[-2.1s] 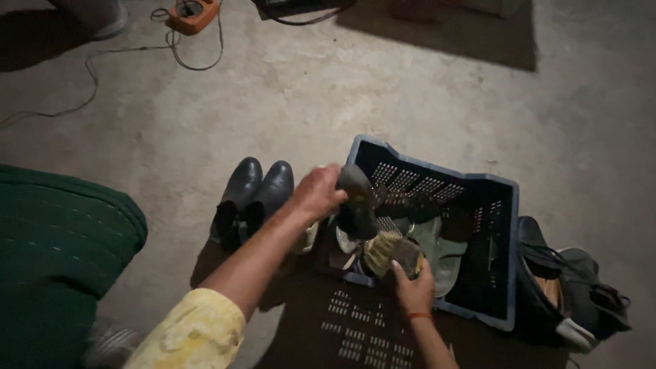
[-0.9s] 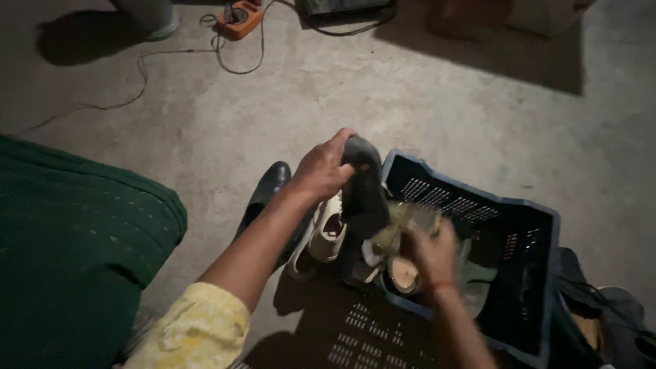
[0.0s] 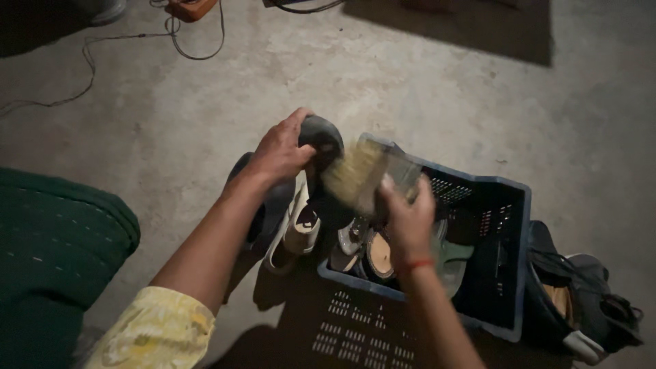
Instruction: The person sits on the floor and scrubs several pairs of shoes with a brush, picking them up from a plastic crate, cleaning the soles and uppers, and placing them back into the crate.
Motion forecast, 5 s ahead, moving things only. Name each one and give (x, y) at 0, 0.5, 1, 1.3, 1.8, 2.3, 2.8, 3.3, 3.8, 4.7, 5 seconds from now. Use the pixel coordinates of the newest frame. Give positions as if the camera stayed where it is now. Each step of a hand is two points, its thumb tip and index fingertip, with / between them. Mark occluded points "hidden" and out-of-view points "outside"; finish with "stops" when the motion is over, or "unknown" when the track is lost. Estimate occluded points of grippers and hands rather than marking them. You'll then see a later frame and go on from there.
wide bristle brush: (371, 176) (372, 151) (388, 227) (450, 187) (456, 156) (433, 193) (442, 213) (426, 165) (539, 141) (449, 182) (480, 162)
dark grey flip-flop: (321, 159) (317, 152) (324, 185) (348, 192) (395, 199) (394, 211) (416, 222) (450, 299) (381, 197) (358, 205) (361, 208)
left hand: (309, 148)/(312, 119) (311, 146)/(311, 116) (309, 153)/(304, 121) (343, 166)/(352, 130) (398, 168)/(377, 141) (387, 162)/(348, 168) (431, 269)/(410, 241) (464, 289)/(467, 284) (392, 176)/(397, 163) (376, 155)/(415, 158) (379, 161)/(424, 162)
right hand: (388, 187)/(394, 178) (388, 171)/(397, 159) (394, 226)/(410, 219) (460, 197)/(449, 183) (414, 212)/(449, 167) (419, 219)/(429, 216) (437, 225)/(449, 237) (426, 192)/(431, 181) (517, 153)/(564, 130) (449, 195)/(460, 168) (462, 188)/(476, 151)

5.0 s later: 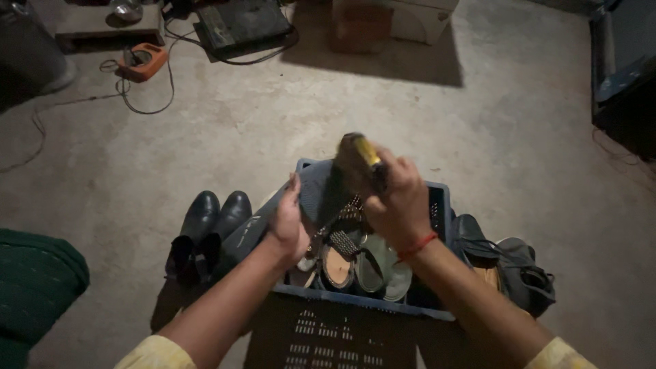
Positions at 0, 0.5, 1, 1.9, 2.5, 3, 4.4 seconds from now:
wide bristle brush: (359, 164) (351, 175) (314, 190) (344, 195) (364, 178) (324, 207) (412, 170)
dark grey flip-flop: (285, 215) (285, 218) (326, 183) (309, 186) (315, 188) (337, 187) (320, 215)
left hand: (294, 175)/(331, 172) (293, 175)/(337, 182) (285, 150)/(342, 159) (262, 152)/(334, 161) (268, 156)/(341, 159) (295, 161)/(354, 174) (295, 171)/(340, 186)
right hand: (351, 185)/(354, 156) (347, 200)/(350, 175) (337, 206)/(333, 164) (357, 210)/(357, 178) (364, 198)/(372, 170) (333, 207)/(341, 174) (421, 184)/(430, 151)

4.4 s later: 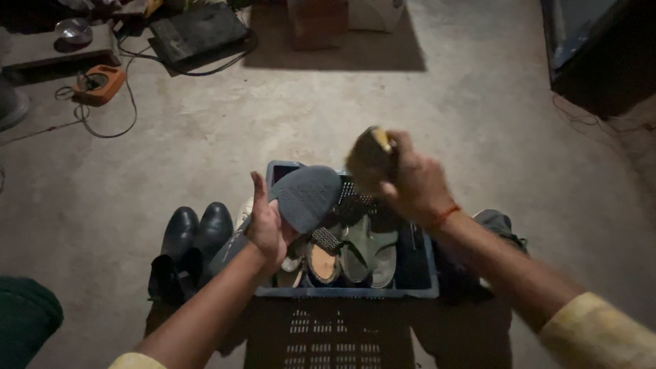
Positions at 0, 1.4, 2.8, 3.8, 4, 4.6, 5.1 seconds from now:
wide bristle brush: (372, 159) (456, 263) (409, 217) (400, 224) stops
dark grey flip-flop: (282, 215) (464, 227) (445, 231) stops
green sandal with oval ornament: (356, 249) (356, 249) (356, 249) (356, 249) (356, 249) (348, 263) (355, 259)
left hand: (252, 174)/(305, 184) (344, 245)/(335, 230) (274, 256)/(267, 236) (291, 259)/(292, 233) (323, 261)/(316, 253) (357, 265)/(343, 279) (352, 236)/(335, 252)
right hand: (383, 172)/(387, 138) (489, 225)/(481, 242) (418, 221)/(414, 211) (408, 250)/(395, 224) (411, 246)/(395, 226) stops

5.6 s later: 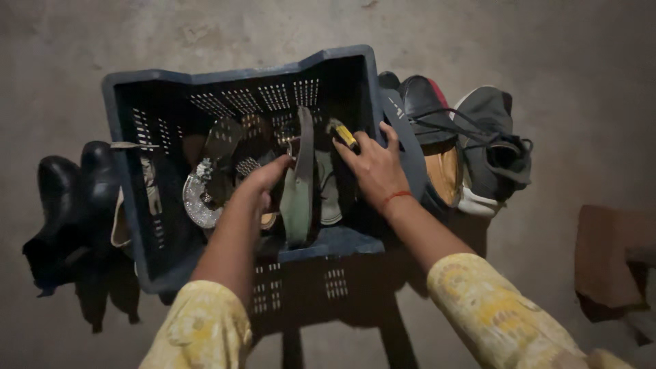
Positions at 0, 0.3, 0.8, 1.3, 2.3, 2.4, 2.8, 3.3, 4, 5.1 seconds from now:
wide bristle brush: (342, 134) (339, 135) (304, 146) (301, 120) (291, 12) (263, 9) (117, 205) (133, 170) (122, 188) (205, 103)
green sandal with oval ornament: (299, 176) (266, 157) (182, 136) (186, 104) (31, 177) (24, 175) (12, 204) (67, 190) (84, 197) (106, 188)
left hand: (291, 156)/(303, 171) (256, 160)/(256, 168) (185, 162)/(177, 134) (164, 124)/(173, 87) outside/(160, 77) outside/(148, 75) outside/(149, 97) outside/(171, 93) outside/(182, 114) (20, 104)/(186, 112)
right hand: (360, 158)/(336, 141) (352, 171)/(332, 144) (297, 127)/(305, 130) (254, 44)/(252, 93) (302, 24)/outside (285, 33)/outside (159, 222)/(89, 181) (177, 199)/(122, 144) (149, 224)/(98, 191) (225, 131)/(175, 74)

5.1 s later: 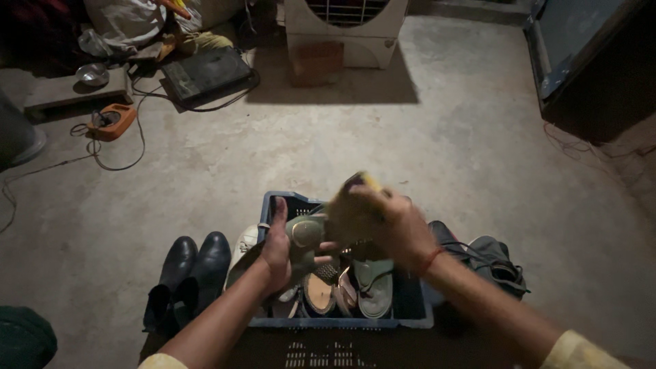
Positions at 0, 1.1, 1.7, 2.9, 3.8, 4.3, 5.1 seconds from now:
wide bristle brush: (354, 210) (349, 207) (326, 251) (284, 231) (278, 301) (288, 265) (290, 300)
green sandal with oval ornament: (297, 241) (265, 253) (237, 271) (262, 266) (268, 276) stops
left hand: (275, 201)/(324, 217) (293, 220)/(300, 237) (266, 279)/(259, 275) (256, 268)/(262, 253) (264, 288)/(274, 262) (270, 283)/(276, 269) (265, 288)/(270, 265)
right hand: (357, 223)/(347, 198) (349, 230)/(346, 205) (334, 264)/(323, 235) (292, 248)/(287, 223) (290, 293)/(273, 278) (294, 289)/(288, 274) (303, 306)/(290, 293)

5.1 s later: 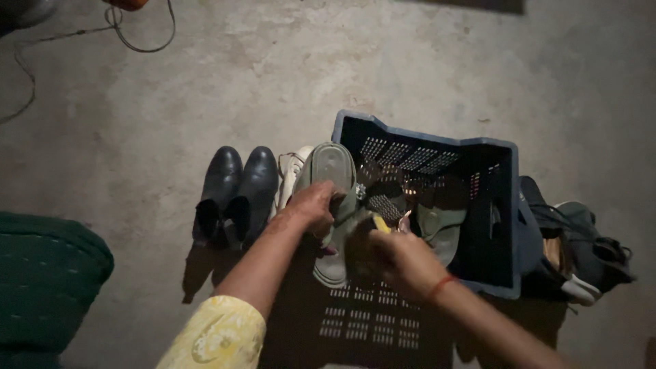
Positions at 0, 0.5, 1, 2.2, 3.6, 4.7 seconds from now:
wide bristle brush: (369, 246) (382, 226) (387, 226) (352, 196) (423, 193) (358, 241)
left hand: (329, 222)/(335, 196) (330, 224)/(338, 197) (335, 216)/(334, 193) (329, 228)/(335, 185) (346, 198)/(354, 197) (309, 184)/(336, 186)
right hand: (384, 255)/(368, 237) (386, 249)/(375, 235) (397, 236)/(393, 189) (386, 211)/(378, 179) (438, 215)/(429, 185) (374, 244)/(347, 215)

